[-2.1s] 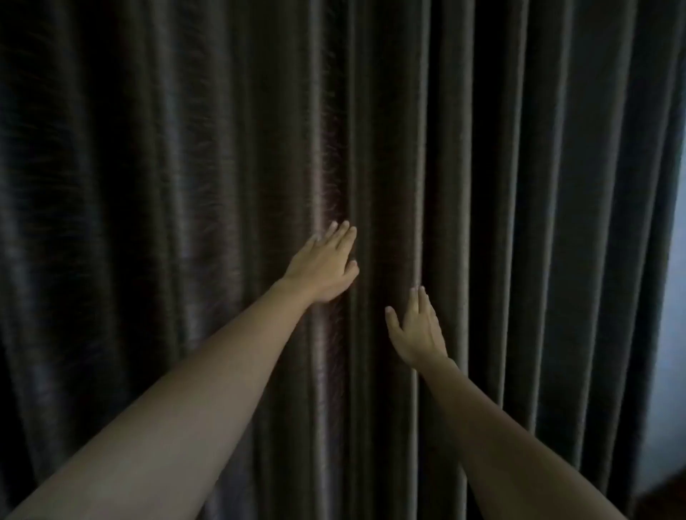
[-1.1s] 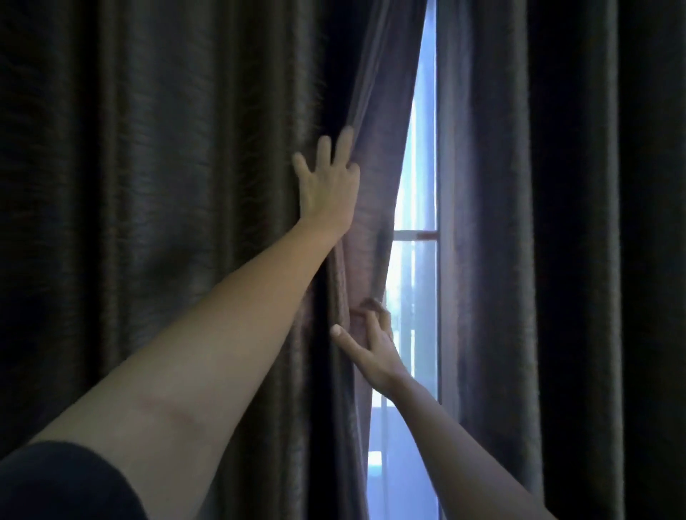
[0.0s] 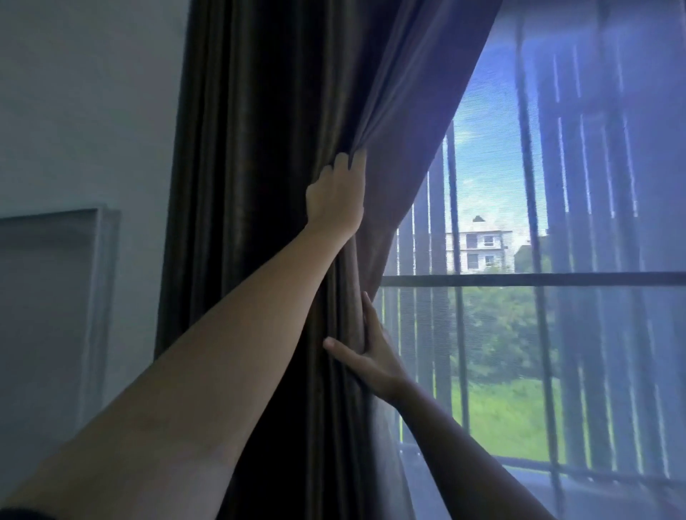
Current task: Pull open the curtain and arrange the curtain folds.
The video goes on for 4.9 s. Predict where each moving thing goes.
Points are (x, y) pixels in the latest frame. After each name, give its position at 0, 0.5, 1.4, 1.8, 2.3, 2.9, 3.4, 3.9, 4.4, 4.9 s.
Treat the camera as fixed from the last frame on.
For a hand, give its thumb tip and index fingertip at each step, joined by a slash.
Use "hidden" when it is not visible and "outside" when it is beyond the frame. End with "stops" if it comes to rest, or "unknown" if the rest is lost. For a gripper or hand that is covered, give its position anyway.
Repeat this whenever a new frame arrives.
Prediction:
dark brown curtain panel: (300, 204) (234, 222) (228, 250) (228, 241) (227, 218) (233, 169) (216, 164) (203, 198) (236, 245) (236, 245)
left hand: (348, 191)/(354, 140) (230, 192)/(229, 153) (225, 321)/(189, 291) (220, 325)/(201, 307) (247, 277)/(207, 243) (248, 240)/(246, 209) (243, 239)/(242, 205) (262, 238)/(187, 195) (425, 223)/(386, 188) outside
right hand: (318, 340)/(358, 288) (186, 336)/(238, 286) (265, 283)/(259, 282) (235, 173)/(287, 164) (233, 121)/(267, 121) (266, 73)/(304, 56) (207, 77)/(230, 84) (271, 93)/(294, 95) (515, 177)/(520, 153) outside

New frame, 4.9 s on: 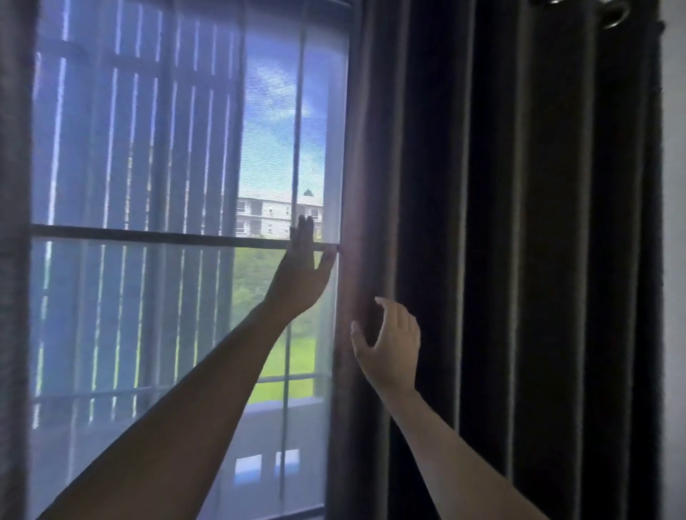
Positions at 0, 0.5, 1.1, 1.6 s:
dark brown curtain panel: (504, 257) (463, 261) (495, 247) (563, 246)
left hand: (331, 244)/(307, 211) (417, 214)/(383, 179) (473, 181)/(461, 155) (575, 194)/(541, 163)
right hand: (355, 324)/(376, 300) (368, 303)/(423, 273) (443, 285)/(500, 257) (524, 276)/(582, 248)

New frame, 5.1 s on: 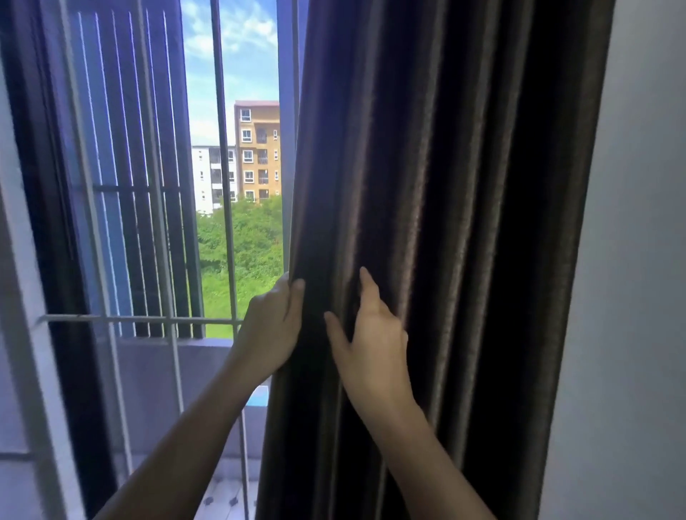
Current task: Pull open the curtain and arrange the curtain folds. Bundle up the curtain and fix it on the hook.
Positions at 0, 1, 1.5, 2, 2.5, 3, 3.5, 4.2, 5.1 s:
dark brown curtain panel: (434, 252) (471, 340) (473, 354) (465, 354) (468, 367) (458, 371) (475, 367) (458, 366) (463, 359)
left hand: (300, 277)/(303, 294) (385, 349)/(377, 362) (371, 353)/(371, 363) (388, 349)/(392, 353) (408, 359)/(404, 342) (385, 359)/(382, 335) (420, 368)/(416, 354) (397, 360)/(395, 337) (405, 371)/(403, 335)
right hand: (333, 309)/(365, 260) (332, 442)/(351, 394) (413, 397)/(462, 365) (389, 458)/(386, 407) (359, 477)/(364, 430) (420, 381)/(441, 326) (385, 473)/(383, 423) (431, 420)/(442, 370) (492, 391)/(528, 346)

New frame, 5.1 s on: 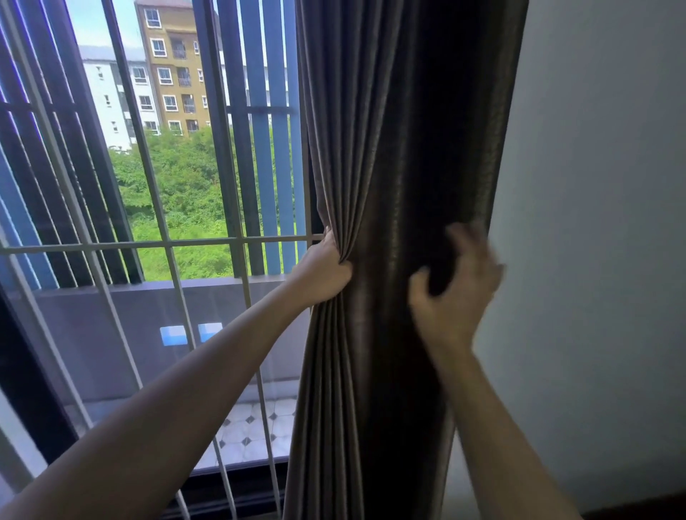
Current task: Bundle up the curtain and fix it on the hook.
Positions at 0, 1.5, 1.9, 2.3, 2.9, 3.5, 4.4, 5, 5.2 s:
dark brown curtain panel: (397, 252) (361, 227) (353, 229) (355, 231) (363, 228) (380, 226) (416, 261) (482, 280) (480, 282)
left hand: (345, 266)/(344, 237) (361, 277)/(365, 271) (340, 288)/(337, 286) (342, 286)/(341, 289) (347, 264)/(349, 246) (373, 270)/(367, 241) (373, 237)/(389, 265) (396, 369)/(390, 362) (413, 377)/(402, 370)
right hand: (417, 270)/(449, 228) (368, 274)/(346, 280) (351, 283)/(340, 265) (350, 280)/(342, 267) (357, 283)/(356, 265) (321, 319)/(362, 281) (392, 320)/(422, 292) (464, 315)/(485, 288) (467, 311)/(479, 292)

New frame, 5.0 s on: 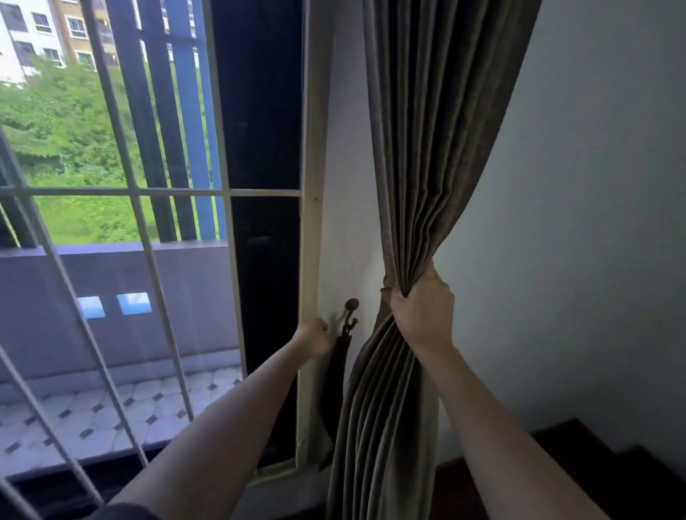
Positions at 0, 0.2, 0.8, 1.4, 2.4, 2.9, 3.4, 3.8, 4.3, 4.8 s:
dark brown curtain panel: (413, 247) (410, 249) (393, 247) (313, 236) (292, 272) (297, 271) (297, 270) (294, 274) (293, 272) (300, 279)
brown fabric curtain tieback: (333, 397) (334, 390) (302, 373) (199, 356) (274, 378) (275, 355) (289, 345) (298, 335) (301, 346) (310, 361)
left hand: (328, 339)/(322, 332) (345, 347)/(335, 339) (330, 366)/(325, 367) (252, 324)/(239, 328) (308, 353)/(305, 355) (326, 358)/(326, 368) (322, 341)/(289, 326) (332, 323)/(297, 328) (297, 332)/(296, 343) (307, 335)/(302, 351)
right hand: (394, 283)/(415, 255) (396, 279)/(409, 259) (380, 277)/(391, 257) (304, 277)/(315, 254) (273, 248)/(287, 247) (283, 252)/(295, 248) (283, 252)/(294, 251) (277, 256)/(283, 256) (304, 302)/(299, 269) (331, 356)/(332, 351)

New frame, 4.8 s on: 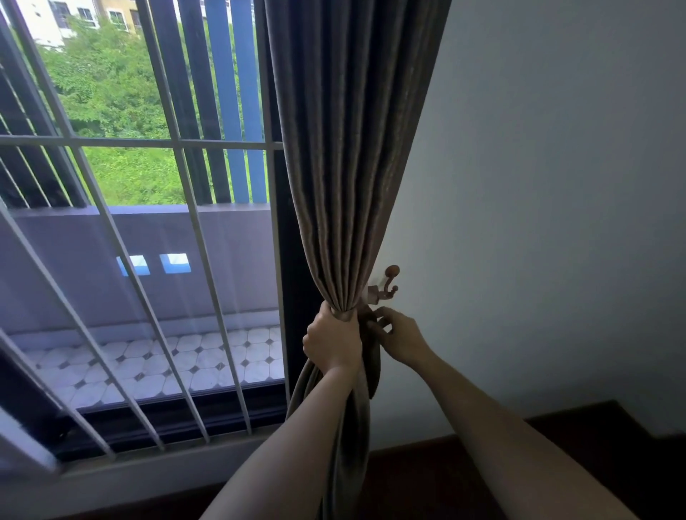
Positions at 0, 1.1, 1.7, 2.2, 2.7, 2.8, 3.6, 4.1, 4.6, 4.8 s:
dark brown curtain panel: (343, 241) (376, 240) (377, 234) (378, 231) (379, 231) (381, 232) (385, 232) (389, 229) (374, 234) (367, 235)
brown fabric curtain tieback: (362, 327) (359, 327) (360, 337) (362, 340) (363, 339) (364, 341) (367, 338) (367, 333) (355, 330) (350, 329)
left hand: (349, 300)/(343, 315) (377, 335)/(368, 317) (361, 312)/(352, 283) (350, 303)/(350, 280) (354, 306)/(350, 289) (356, 314)/(351, 297) (356, 291)/(348, 276) (363, 300)/(350, 304) (340, 304)/(329, 293) (318, 306)/(315, 298)
right hand: (371, 322)/(372, 318) (367, 328)/(349, 306) (353, 328)/(349, 295) (355, 327)/(346, 298) (357, 328)/(350, 299) (359, 330)/(351, 299) (353, 322)/(357, 291) (357, 305)/(375, 279) (345, 299)/(363, 281) (341, 300)/(360, 280)

